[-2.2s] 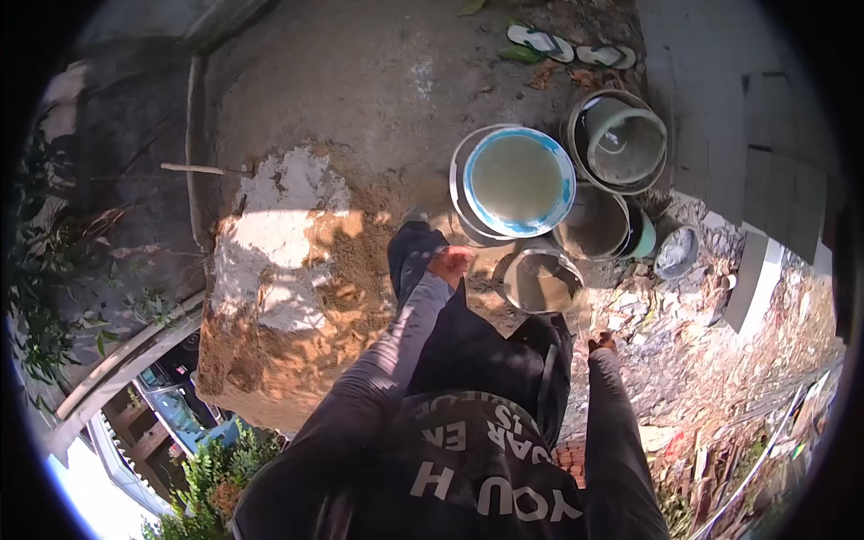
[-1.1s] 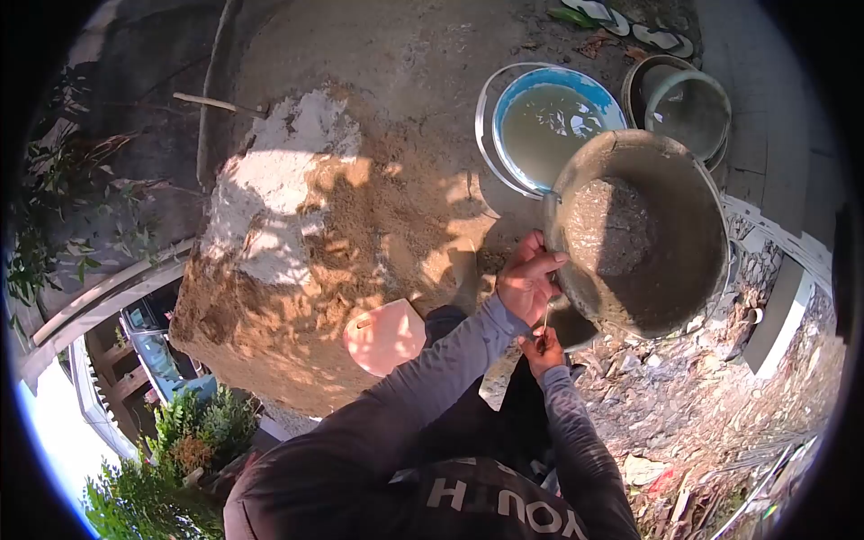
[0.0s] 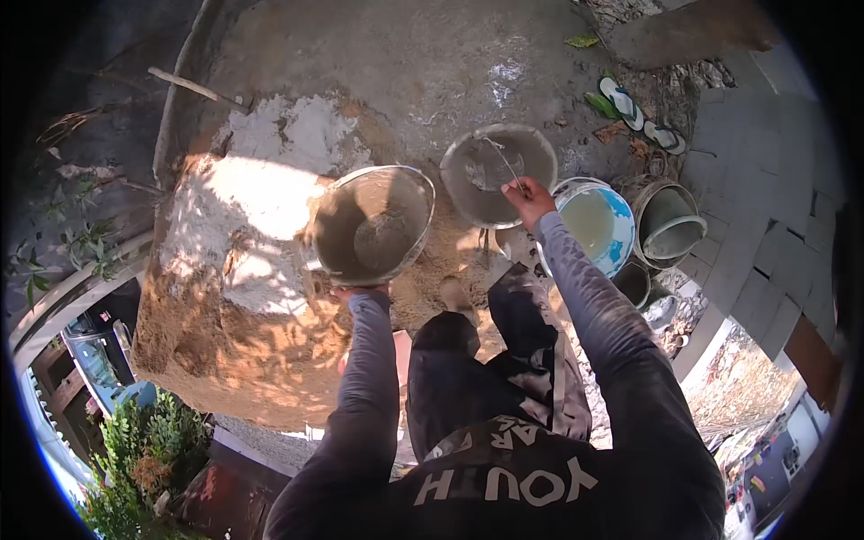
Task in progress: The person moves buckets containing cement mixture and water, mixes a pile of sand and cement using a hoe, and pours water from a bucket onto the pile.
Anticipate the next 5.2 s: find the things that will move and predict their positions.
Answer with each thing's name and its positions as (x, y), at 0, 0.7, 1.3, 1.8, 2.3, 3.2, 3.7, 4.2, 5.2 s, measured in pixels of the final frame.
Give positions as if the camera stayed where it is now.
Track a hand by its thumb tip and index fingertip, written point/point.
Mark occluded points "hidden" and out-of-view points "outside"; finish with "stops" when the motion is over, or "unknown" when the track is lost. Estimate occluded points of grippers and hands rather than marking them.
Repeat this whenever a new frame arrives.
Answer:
dark cement-stained bucket with wire handle: (371, 225) (411, 213) (415, 207) stops
gray cement-stained bucket with wire handle: (498, 175) (490, 193) stops
pale green plastic bucket: (671, 227) (671, 227) (671, 227) (670, 229) (658, 226) (699, 260) (731, 193) outside outside
left hand: (332, 283)/(349, 259) (422, 251)/(435, 256) (422, 372)/(423, 379) (484, 398)/(470, 398) (532, 440)/(514, 421) (526, 107)/(513, 120) outside outside outside
right hand: (505, 190)/(512, 189) (488, 198)/(503, 195) (496, 238)/(507, 225) (693, 260)/(702, 240) (710, 224)/(713, 212) (708, 235)/(709, 228) (745, 151)/(755, 147) outside outside

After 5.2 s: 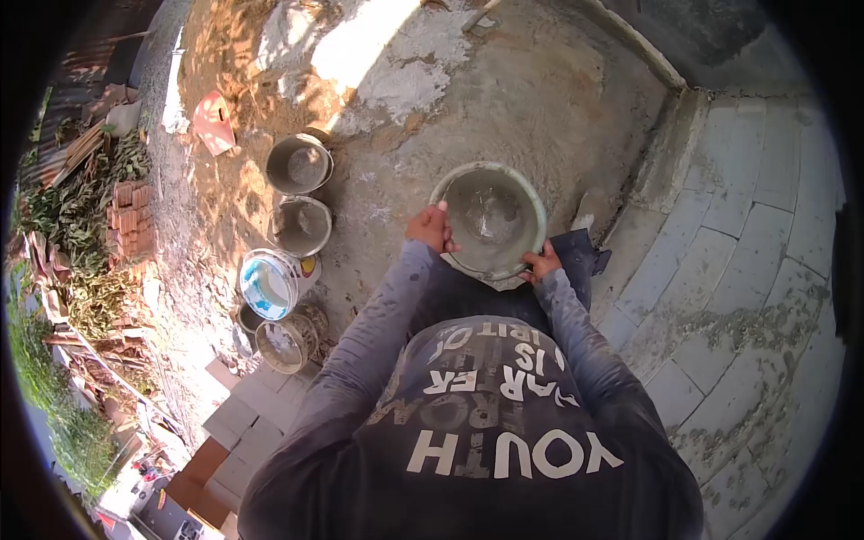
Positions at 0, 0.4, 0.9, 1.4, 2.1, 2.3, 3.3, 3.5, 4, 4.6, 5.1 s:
pale green plastic bucket: (487, 220) (546, 156) (545, 123) (480, 186) (290, 167) (276, 169) (431, 131) (517, 116) (462, 136) (451, 202) (307, 205)
left hand: (443, 206)/(447, 220) (516, 160)/(522, 172) (533, 139)/(532, 141) (487, 181)/(485, 185) (283, 181)/(284, 176) (279, 195)/(279, 190) (416, 155)/(417, 151) (495, 130)/(499, 128) (468, 172)/(468, 178) (443, 201)/(443, 202) (298, 226)/(302, 220)
right hand: (524, 255)/(531, 238) (562, 170)/(560, 158) (557, 132)/(548, 115) (504, 175)/(499, 165) (306, 150)/(305, 145) (285, 173)/(280, 170) (457, 135)/(454, 118) (535, 123)/(533, 106) (483, 147)/(464, 138) (468, 183)/(470, 176) (331, 193)/(332, 185)

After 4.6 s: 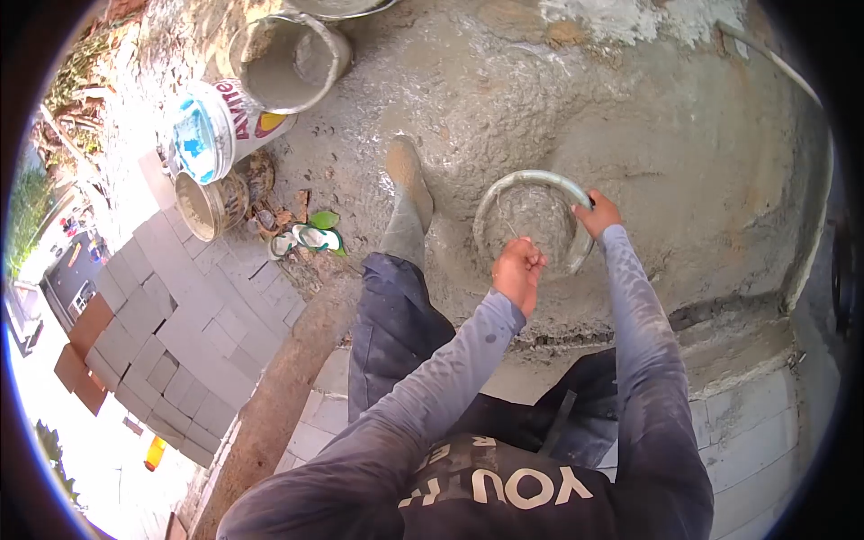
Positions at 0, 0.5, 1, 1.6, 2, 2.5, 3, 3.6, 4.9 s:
pale green plastic bucket: (533, 227) (273, 80) (217, 66) (491, 133) (714, 242) (611, 244) (567, 243) (237, 86) (218, 82)
left hand: (529, 244)/(528, 241) (222, 121)/(239, 107) (241, 124)/(243, 115) (416, 156)/(430, 152) (684, 239)/(686, 244) (572, 256)/(571, 257) (567, 281)/(562, 275) (206, 101)/(213, 93) (186, 89)/(192, 90)
right hand: (576, 209)/(586, 197) (326, 77)/(339, 59) (195, 129)/(193, 126) (530, 163)/(539, 153) (703, 266)/(720, 246) (601, 272)/(617, 246) (606, 255)/(616, 250) (254, 99)/(262, 91) (266, 94)/(288, 84)

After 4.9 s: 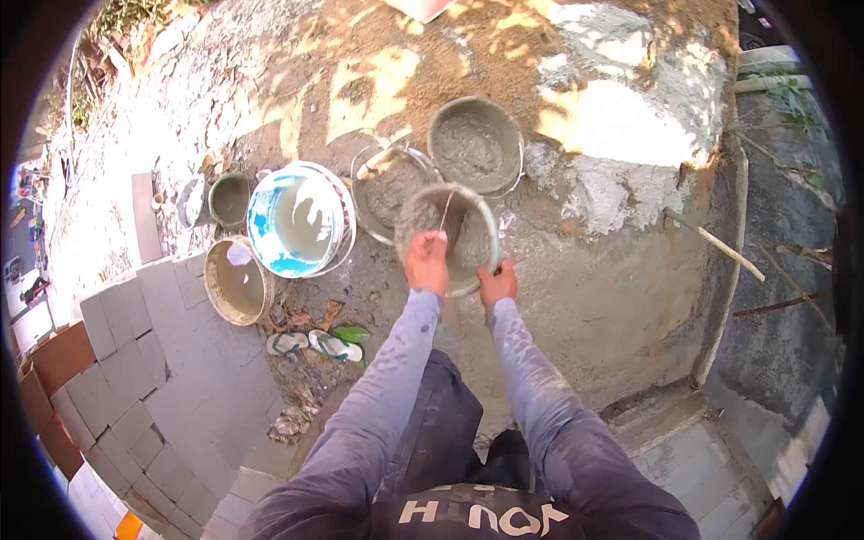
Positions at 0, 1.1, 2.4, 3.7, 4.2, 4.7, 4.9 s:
pale green plastic bucket: (448, 239) (602, 365) (558, 193) (591, 363) (561, 352) (570, 345) (574, 292)
left hand: (441, 237)/(437, 237) (581, 374)/(582, 376) (481, 206)/(493, 204) (581, 354)/(581, 358) (542, 363)/(542, 365) (586, 350)/(584, 351) (557, 291)/(559, 292)
right hand: (480, 270)/(494, 270) (601, 385)/(608, 370) (569, 230)/(578, 223) (596, 378)/(610, 367) (561, 372)/(571, 353) (599, 353)/(604, 351) (593, 321)/(602, 320)

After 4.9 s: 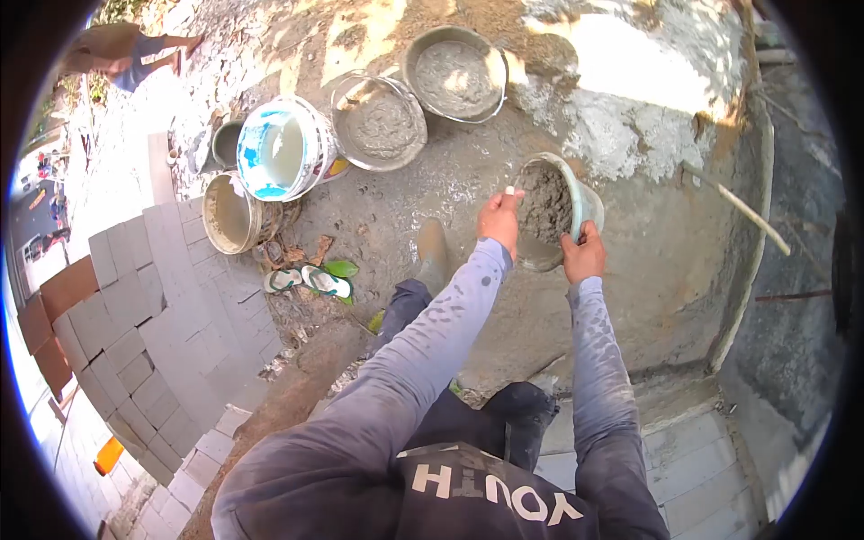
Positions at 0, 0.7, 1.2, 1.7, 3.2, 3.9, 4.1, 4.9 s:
gray cement-stained bucket with wire handle: (378, 123) (378, 123) (378, 123) (378, 123) (378, 123) (378, 123) (378, 123) (360, 113)
pale green plastic bucket: (551, 211) (506, 131) (512, 221) (471, 194) (486, 185) stops
white and blue paint bucket: (288, 148) (288, 148) (288, 148) (294, 162) (284, 227) (304, 279) (308, 273) (322, 275)
left hand: (513, 191)/(519, 196) (556, 126)/(561, 124) (344, 113)/(350, 111) (284, 89)/(282, 98) (217, 242)/(228, 249) (251, 303)/(259, 305) (255, 289)/(260, 294) (211, 226)/(216, 245)
right hand: (566, 236)/(578, 237) (551, 145)/(544, 164) (531, 207)/(530, 230) (465, 204)/(480, 205) (365, 281)/(374, 260) (299, 237)/(314, 213) (275, 165)/(289, 145) (308, 110)/(336, 99)

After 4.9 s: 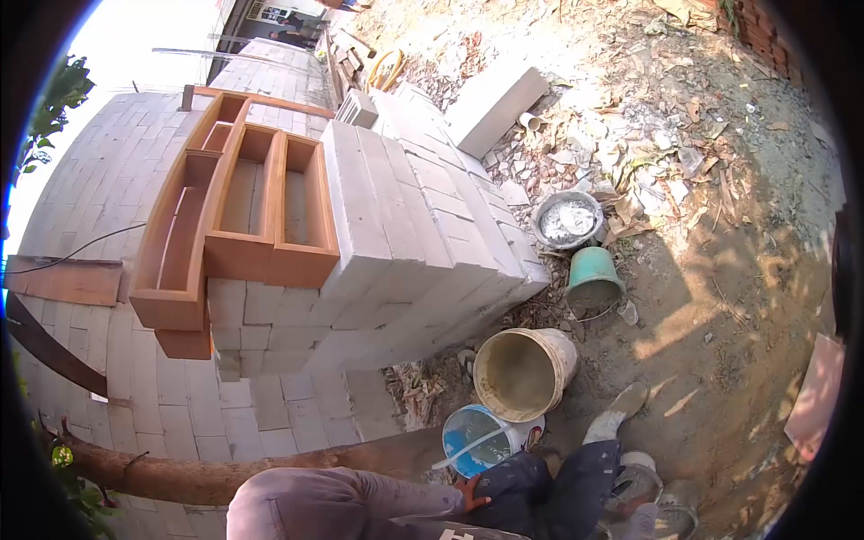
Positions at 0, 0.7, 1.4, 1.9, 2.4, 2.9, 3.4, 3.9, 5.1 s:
dark cement-stained bucket with wire handle: (672, 521) (672, 521) (672, 521) (660, 518) (682, 524) (719, 442) (728, 329) (718, 361) hidden
gray cement-stained bucket with wire handle: (630, 486) (749, 326) (769, 259) (769, 259) (769, 259) (769, 259) (769, 259) (769, 259) hidden
left hand: (489, 501)/(477, 474) (615, 439)/(632, 399) (636, 438)/(658, 406) (603, 476)/(623, 448) (605, 458)/(624, 427) (610, 432)/(624, 399) (600, 416)/(614, 387) (616, 399)/(632, 373) outside
right hand: (614, 503)/(630, 500) (734, 368)/(745, 372) (741, 424)/(756, 422) outside/(633, 537) (663, 538)/(652, 536) (717, 486)/(695, 492) (714, 320)/(702, 336) outside (575, 530)/(567, 517)

